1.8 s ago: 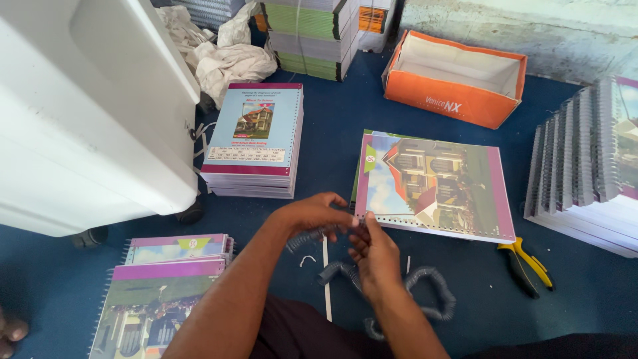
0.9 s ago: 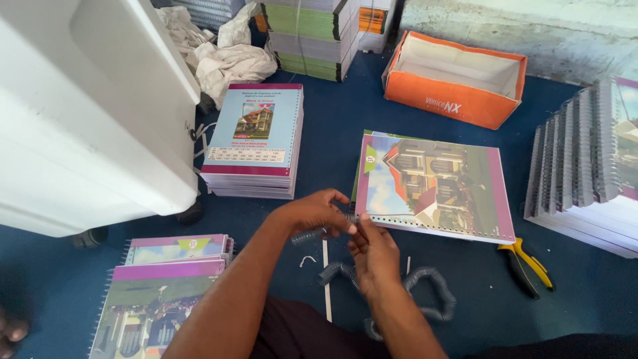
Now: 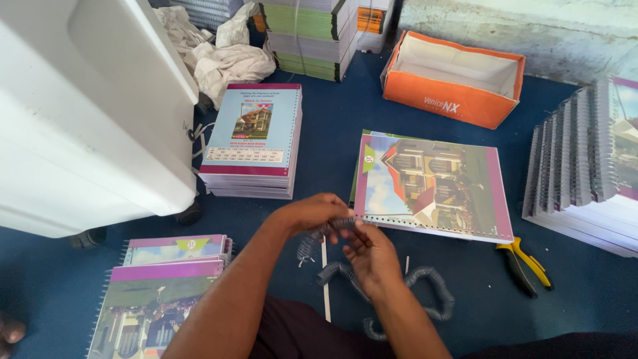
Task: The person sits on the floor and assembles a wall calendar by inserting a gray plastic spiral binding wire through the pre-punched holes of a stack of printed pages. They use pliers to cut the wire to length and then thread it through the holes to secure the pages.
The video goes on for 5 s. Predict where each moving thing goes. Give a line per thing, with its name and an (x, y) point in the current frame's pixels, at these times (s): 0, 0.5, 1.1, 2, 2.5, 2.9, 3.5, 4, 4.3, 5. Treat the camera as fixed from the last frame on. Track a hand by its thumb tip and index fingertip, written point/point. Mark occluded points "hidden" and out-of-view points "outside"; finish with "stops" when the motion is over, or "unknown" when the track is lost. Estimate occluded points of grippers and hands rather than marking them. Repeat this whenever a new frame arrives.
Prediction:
left hand: (352, 212)/(346, 211) (352, 216)/(345, 214) (352, 205)/(345, 209) (352, 229)/(343, 200) (355, 223)/(344, 208) (349, 208)/(345, 210) (350, 222)/(341, 201) (355, 221)/(343, 205) (352, 212)/(344, 208) (356, 210)/(346, 209)
right hand: (362, 221)/(357, 223) (371, 214)/(360, 223) (362, 218)/(361, 212) (368, 214)/(365, 217) (364, 217)/(368, 217) (376, 214)/(366, 217) (381, 212)/(363, 220) (368, 216)/(368, 217) (370, 215)/(362, 216) (366, 220)/(365, 215)

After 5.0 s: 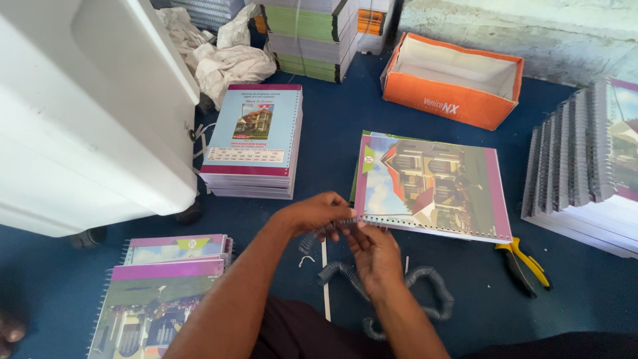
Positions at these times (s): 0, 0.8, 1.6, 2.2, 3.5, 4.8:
left hand: (356, 212)/(346, 210) (355, 211)/(342, 212) (355, 229)/(345, 206) stops
right hand: (366, 221)/(365, 217) (385, 217)/(371, 219) (373, 214)/(367, 218) (372, 218)/(369, 220) (378, 216)/(367, 223) (388, 213)/(373, 224)

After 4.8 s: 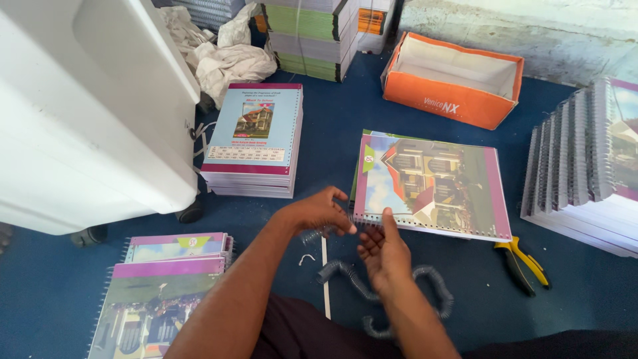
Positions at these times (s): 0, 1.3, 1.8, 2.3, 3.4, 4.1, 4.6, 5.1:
right hand: (388, 211)/(373, 222) (375, 212)/(367, 224) (375, 211)/(364, 225) (392, 216)/(374, 220) (403, 211)/(382, 213) (390, 214)/(375, 216) (382, 213)/(371, 226) (377, 216)/(371, 224)

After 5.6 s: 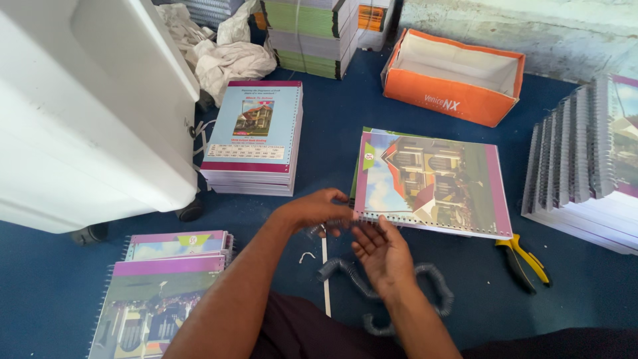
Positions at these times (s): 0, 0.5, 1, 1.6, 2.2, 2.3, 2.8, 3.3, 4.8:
left hand: (354, 216)/(346, 202) (352, 220)/(341, 194) (340, 180)/(337, 188) (359, 212)/(364, 210) (366, 204)/(361, 219) (364, 204)/(365, 220) (367, 212)/(360, 218) (360, 215)/(361, 216) (370, 210)/(361, 215)
right hand: (385, 217)/(372, 216) (403, 212)/(381, 220) (405, 211)/(390, 217) (399, 221)/(384, 221) (389, 223)/(390, 209) (388, 222)/(392, 209) (394, 219)/(390, 213) (391, 219)/(387, 222) (399, 219)/(392, 212)

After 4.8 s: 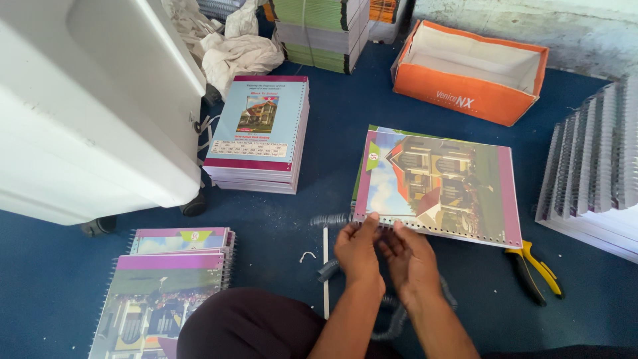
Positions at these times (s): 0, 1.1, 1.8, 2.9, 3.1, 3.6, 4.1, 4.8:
left hand: (374, 215)/(365, 219) (361, 217)/(359, 216) (363, 219)/(358, 218) (366, 216)/(360, 216) (373, 218)/(360, 216) (370, 217)/(364, 215) (359, 218)/(364, 216) (360, 215)/(368, 218)
right hand: (404, 225)/(397, 217) (397, 221)/(394, 224) (398, 221)/(392, 229) (401, 225)/(404, 219) (403, 221)/(397, 221) (401, 222)/(399, 222) (396, 226)/(400, 223) (406, 221)/(395, 230)

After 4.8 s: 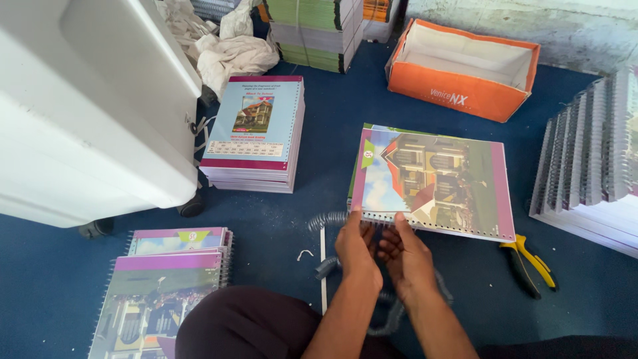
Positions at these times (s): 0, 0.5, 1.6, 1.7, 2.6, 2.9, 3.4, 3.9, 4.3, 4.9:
left hand: (355, 213)/(363, 216) (358, 213)/(362, 216) (364, 209)/(365, 220) (362, 205)/(365, 219) (361, 215)/(369, 213) (369, 212)/(364, 221) (366, 211)/(362, 219) (367, 213)/(366, 216) (359, 214)/(359, 213) (350, 226)/(352, 221)
right hand: (401, 218)/(390, 227) (422, 218)/(401, 221) (397, 224)/(395, 215) (394, 226)/(397, 216) (399, 220)/(402, 216) (405, 225)/(401, 221) (418, 217)/(401, 225) (422, 216)/(407, 222) (403, 220)/(405, 218) (398, 227)/(403, 215)

